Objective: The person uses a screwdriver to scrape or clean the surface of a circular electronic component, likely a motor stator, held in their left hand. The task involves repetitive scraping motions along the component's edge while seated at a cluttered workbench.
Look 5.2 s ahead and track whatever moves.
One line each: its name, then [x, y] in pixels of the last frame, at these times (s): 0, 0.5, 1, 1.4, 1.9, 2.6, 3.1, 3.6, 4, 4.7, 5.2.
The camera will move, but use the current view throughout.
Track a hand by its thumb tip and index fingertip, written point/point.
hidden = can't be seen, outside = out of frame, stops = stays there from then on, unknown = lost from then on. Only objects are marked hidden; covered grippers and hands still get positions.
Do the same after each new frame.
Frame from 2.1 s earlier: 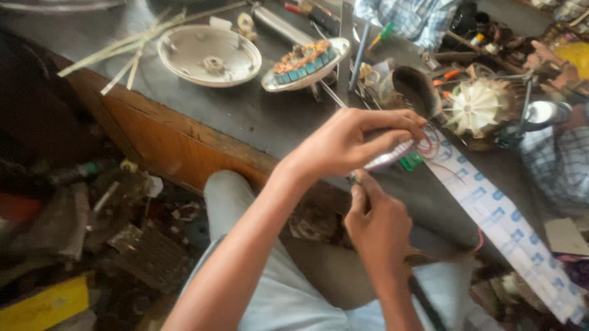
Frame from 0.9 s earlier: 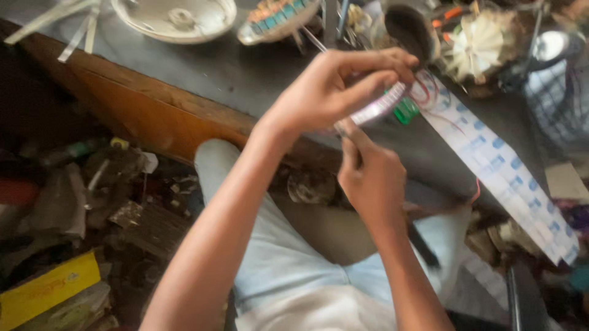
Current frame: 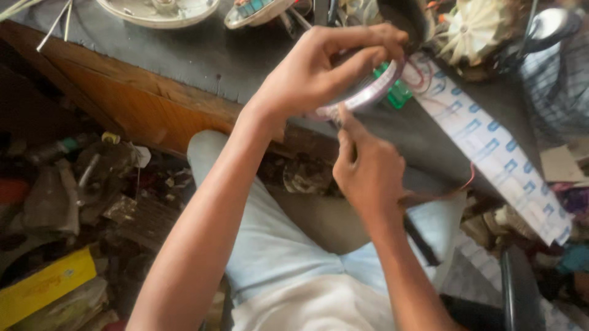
round pink-rimmed metal motor housing: [363, 94] [344, 100] [367, 91] [381, 97] [386, 94] [379, 94] [382, 90] [379, 92] [375, 91] [381, 95] [364, 108]
long metal scraping tool with black handle: [349, 141] [364, 194] [367, 174] [370, 136] [361, 130] [366, 129] [359, 123] [364, 129] stops
left hand: [377, 58]/[393, 54] [361, 103]/[369, 55] [408, 82]/[419, 62] [410, 54]/[424, 44] [417, 56]/[429, 43] [418, 46]/[430, 35] [414, 48]/[423, 38] [415, 40]/[427, 30] [414, 42]/[423, 29] [418, 53]/[429, 40] [421, 50]/[430, 39]
right hand: [346, 136]/[343, 110] [353, 192]/[355, 169] [360, 172]/[362, 144] [363, 128]/[363, 106] [358, 123]/[356, 112] [363, 125]/[358, 97] [361, 124]/[357, 107] [359, 128]/[355, 99] [362, 126]/[359, 102] [367, 130]/[367, 104] [361, 127]/[359, 105]

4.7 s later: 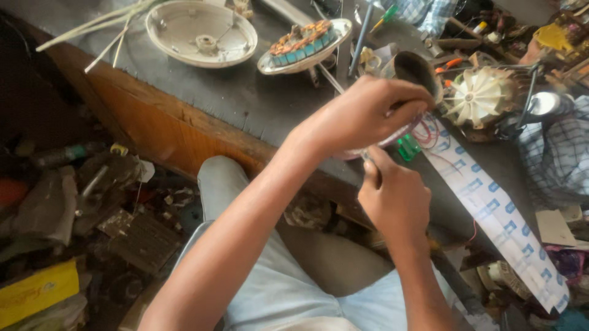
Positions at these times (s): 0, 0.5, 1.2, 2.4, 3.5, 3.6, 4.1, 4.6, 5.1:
round pink-rimmed metal motor housing: [388, 139] [372, 148] [376, 144] [387, 138] [385, 139] [383, 138] [385, 135] [379, 134] [383, 138]
long metal scraping tool with black handle: [373, 169] [369, 169] [367, 163] [366, 169] [366, 168] [363, 165] [357, 160] [363, 170] [359, 165]
left hand: [424, 109]/[433, 99] [427, 107]/[434, 98] [425, 106]/[433, 96] [423, 105]/[434, 96] [421, 103]/[430, 96] [417, 105]/[428, 96] [417, 104]/[428, 95] [414, 94]/[426, 87] [417, 105]/[427, 97]
right hand: [370, 166]/[370, 143] [364, 163]/[363, 143] [365, 163]/[366, 146] [361, 164]/[359, 143] [363, 167]/[361, 141] [360, 164]/[358, 143] [354, 154]/[354, 140] [360, 163]/[358, 137] [356, 167]/[356, 145]

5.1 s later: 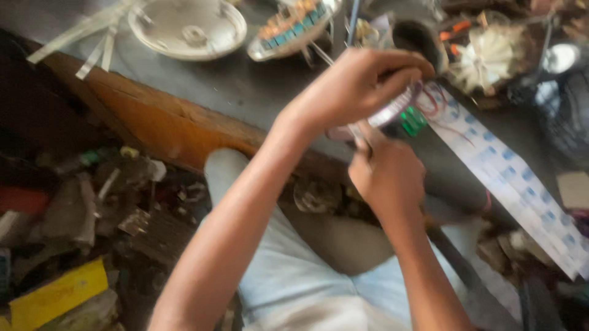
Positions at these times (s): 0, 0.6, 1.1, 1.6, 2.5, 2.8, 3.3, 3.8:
long metal scraping tool with black handle: [364, 145] [366, 155] [366, 147] [385, 144] [358, 144] [358, 147] [360, 146] [365, 150]
right hand: [360, 148]/[359, 124] [362, 148]/[360, 121] [361, 145]/[360, 124] [380, 147]/[392, 112] [357, 139]/[350, 123] [359, 139]/[354, 125] [358, 146]/[355, 130] [360, 146]/[355, 125]

